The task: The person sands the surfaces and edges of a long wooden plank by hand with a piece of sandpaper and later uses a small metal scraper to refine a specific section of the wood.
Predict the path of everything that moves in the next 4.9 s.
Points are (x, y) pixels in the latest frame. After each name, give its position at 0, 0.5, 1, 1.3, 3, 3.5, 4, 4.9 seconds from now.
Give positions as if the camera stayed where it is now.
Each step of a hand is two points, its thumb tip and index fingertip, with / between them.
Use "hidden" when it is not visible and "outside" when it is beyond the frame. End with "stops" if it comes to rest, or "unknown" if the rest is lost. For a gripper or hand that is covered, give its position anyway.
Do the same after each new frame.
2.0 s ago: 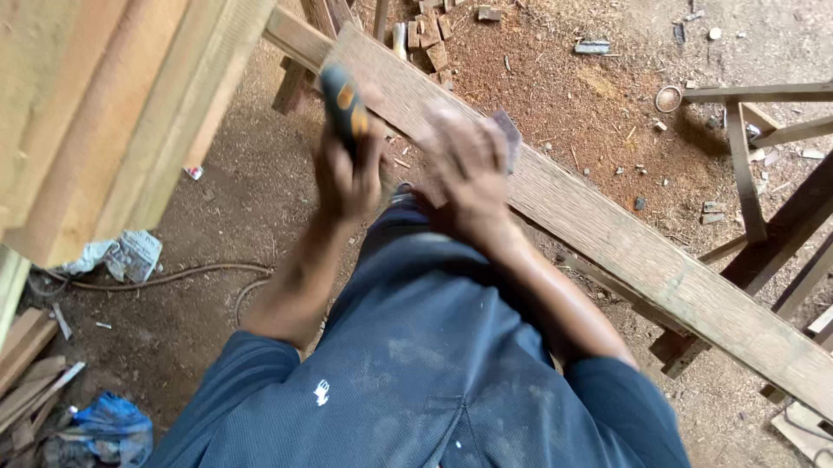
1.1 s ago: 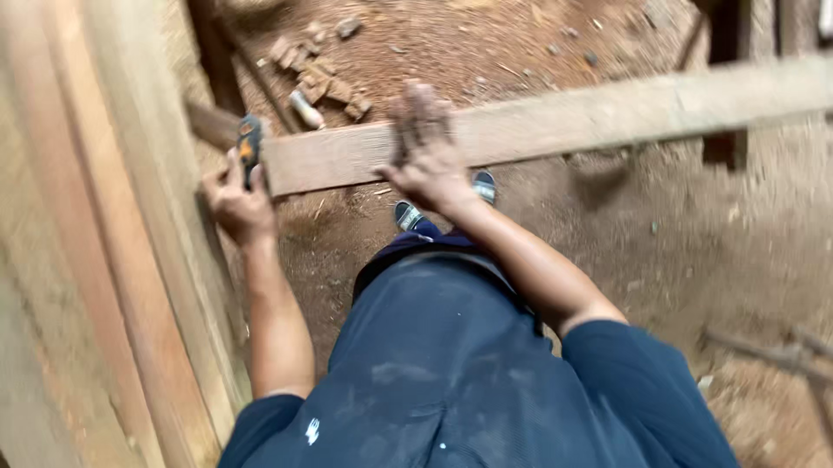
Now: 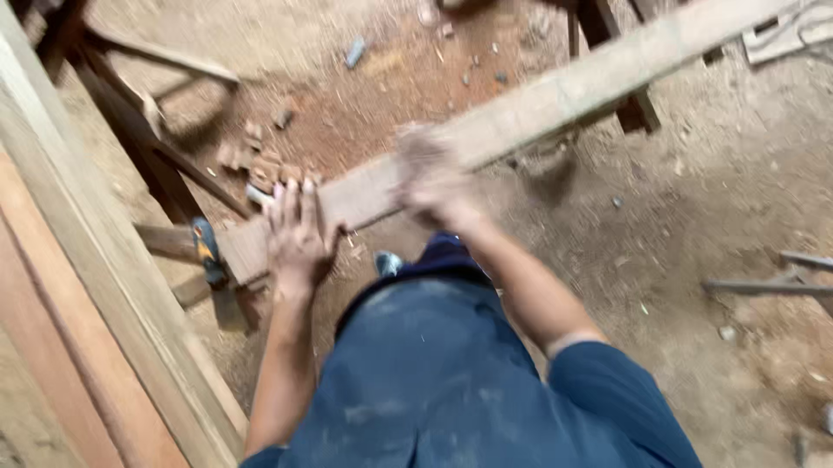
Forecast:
folded piece of sandpaper: (416, 156) (389, 172) (399, 158) (479, 125) (489, 124) (454, 153) (506, 112) (616, 48)
left hand: (339, 210)/(305, 173) (352, 177)/(334, 148) (406, 230)/(359, 141) (422, 220)/(381, 143) (422, 216)/(393, 149) (454, 205)/(433, 116) (460, 191)/(435, 102) (454, 179)/(435, 95)
right hand: (407, 155)/(420, 112) (385, 183)/(391, 140) (391, 179)/(393, 134) (456, 147)/(471, 101) (490, 126)/(491, 110) (475, 144)/(470, 103) (550, 78)/(564, 37) (586, 71)/(626, 5)

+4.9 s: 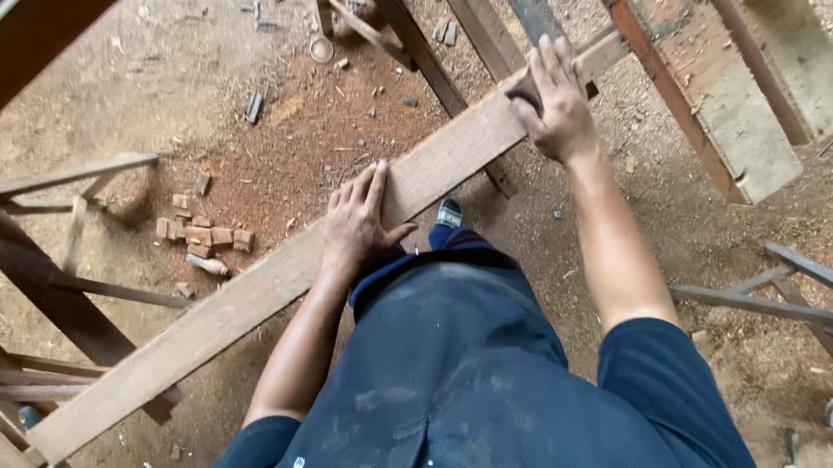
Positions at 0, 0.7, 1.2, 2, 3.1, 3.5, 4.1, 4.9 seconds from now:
folded piece of sandpaper: (528, 91) (498, 129) (507, 121) (473, 133) (475, 145) (455, 172) (524, 90) (446, 184)
left hand: (414, 232)/(378, 163) (413, 233)/(378, 165) (412, 234)/(376, 165) (415, 236)/(371, 168) (414, 233)/(381, 177) (425, 221)/(382, 175) (474, 233)/(402, 163) (451, 196)/(453, 176)
right hand: (507, 115)/(527, 54) (469, 158)/(498, 110) (525, 135)/(510, 128) (461, 143)/(452, 142) (475, 164)/(466, 156) (479, 148)/(476, 150) (511, 106)/(508, 99) (475, 119)/(484, 95)

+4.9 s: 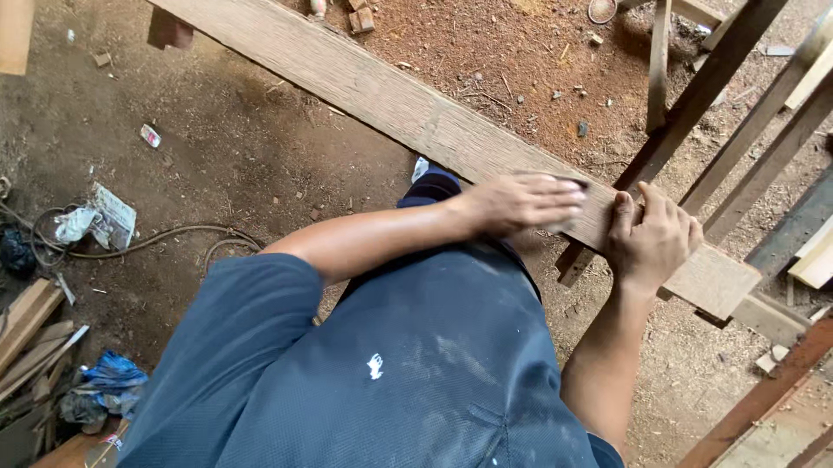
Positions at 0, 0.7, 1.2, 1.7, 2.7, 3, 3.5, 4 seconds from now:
folded piece of sandpaper: (562, 203) (405, 119) (318, 90) (293, 79) (275, 18) (305, 19) (311, 56) (317, 52)
left hand: (554, 214)/(573, 205) (444, 121)/(456, 107) (367, 124)/(371, 107) (340, 100)/(343, 84) (286, 32)/(294, 23) (302, 31)/(310, 12) (293, 77)/(296, 42) (308, 51)/(321, 34)
right hand: (633, 193)/(653, 188) (590, 174)/(620, 140) (498, 196)/(527, 108) (477, 184)/(501, 97) (471, 152)/(470, 61) (357, 113)/(348, 21) (347, 105)/(351, 16) (357, 101)/(358, 15)

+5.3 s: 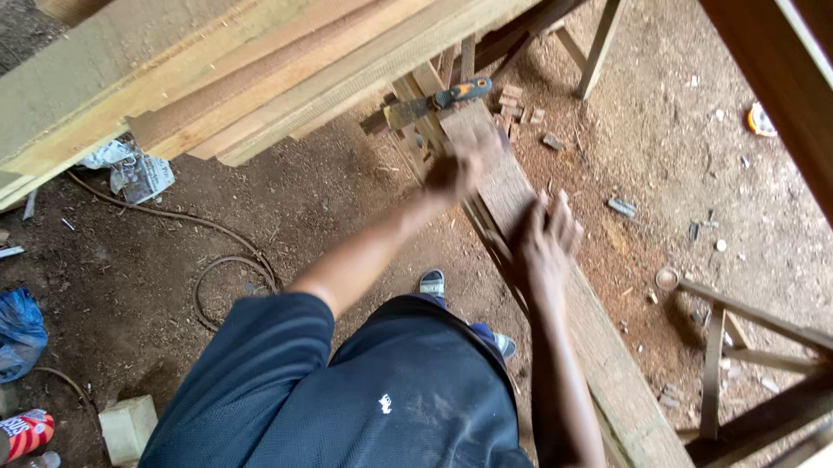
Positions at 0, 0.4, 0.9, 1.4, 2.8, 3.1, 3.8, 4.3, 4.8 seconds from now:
folded piece of sandpaper: (489, 143) (481, 122) (474, 106) (472, 119) (459, 85) (522, 222) (476, 87) (451, 79) (459, 110)
left hand: (496, 151)/(502, 159) (471, 139)/(475, 155) (480, 130)/(486, 116) (472, 138)/(485, 118) (463, 105)/(475, 87) (506, 199)/(524, 186) (483, 134)/(495, 121) (460, 116)/(471, 102) (467, 134)/(480, 122)
right hand: (487, 235)/(552, 194) (500, 261)/(562, 223) (499, 258)/(564, 221) (496, 255)/(560, 220) (492, 241)/(554, 206) (495, 239)/(556, 203) (489, 241)/(552, 207) (482, 258)/(555, 225) (484, 277)/(554, 248)

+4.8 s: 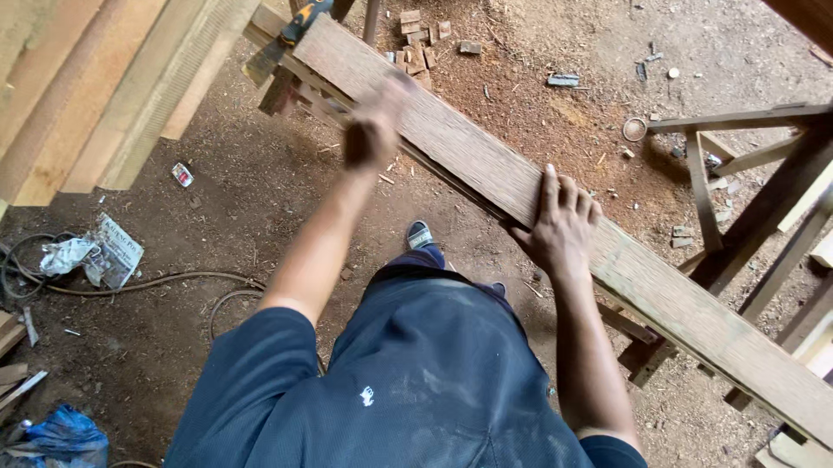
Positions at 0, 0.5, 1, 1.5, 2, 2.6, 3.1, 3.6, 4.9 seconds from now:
folded piece of sandpaper: (396, 88) (425, 89) (528, 179) (556, 202) (550, 191) (565, 191) (568, 217) (611, 224) (638, 279)
left hand: (415, 105)/(421, 88) (427, 119)/(435, 104) (496, 178)/(507, 165) (516, 169)/(527, 156) (528, 185)/(536, 172) (560, 186)/(568, 175) (557, 218)/(578, 193) (493, 202)/(533, 137) (495, 212)/(553, 152)
right hand: (504, 227)/(555, 165) (500, 229)/(564, 164) (533, 224)/(580, 182) (538, 219)/(593, 178) (548, 227)/(608, 176) (581, 220)/(643, 179) (563, 234)/(587, 203) (609, 229)/(617, 218) (637, 274)/(619, 260)

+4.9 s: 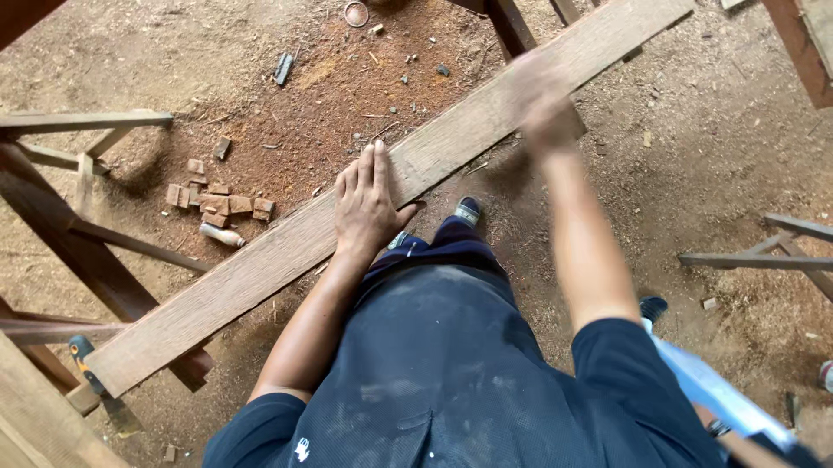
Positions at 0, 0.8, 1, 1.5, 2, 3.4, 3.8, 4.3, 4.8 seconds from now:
folded piece of sandpaper: (531, 78) (502, 104) (504, 97) (552, 55) (507, 83) (508, 73) (502, 60) (455, 110) (463, 110)
left hand: (419, 210)/(374, 144) (415, 228)/(391, 156) (416, 227)/(396, 155) (435, 203)/(417, 126) (437, 190)/(415, 118) (451, 166)/(430, 96) (449, 167)/(428, 100) (451, 163)/(420, 91) (453, 163)/(412, 91)
right hand: (525, 79)/(506, 91) (515, 88)/(495, 93) (523, 72)/(499, 76) (544, 64)/(519, 57) (511, 95)/(488, 91) (503, 78)/(486, 72) (502, 74)/(491, 55) (487, 105)/(473, 82) (481, 94)/(465, 69)

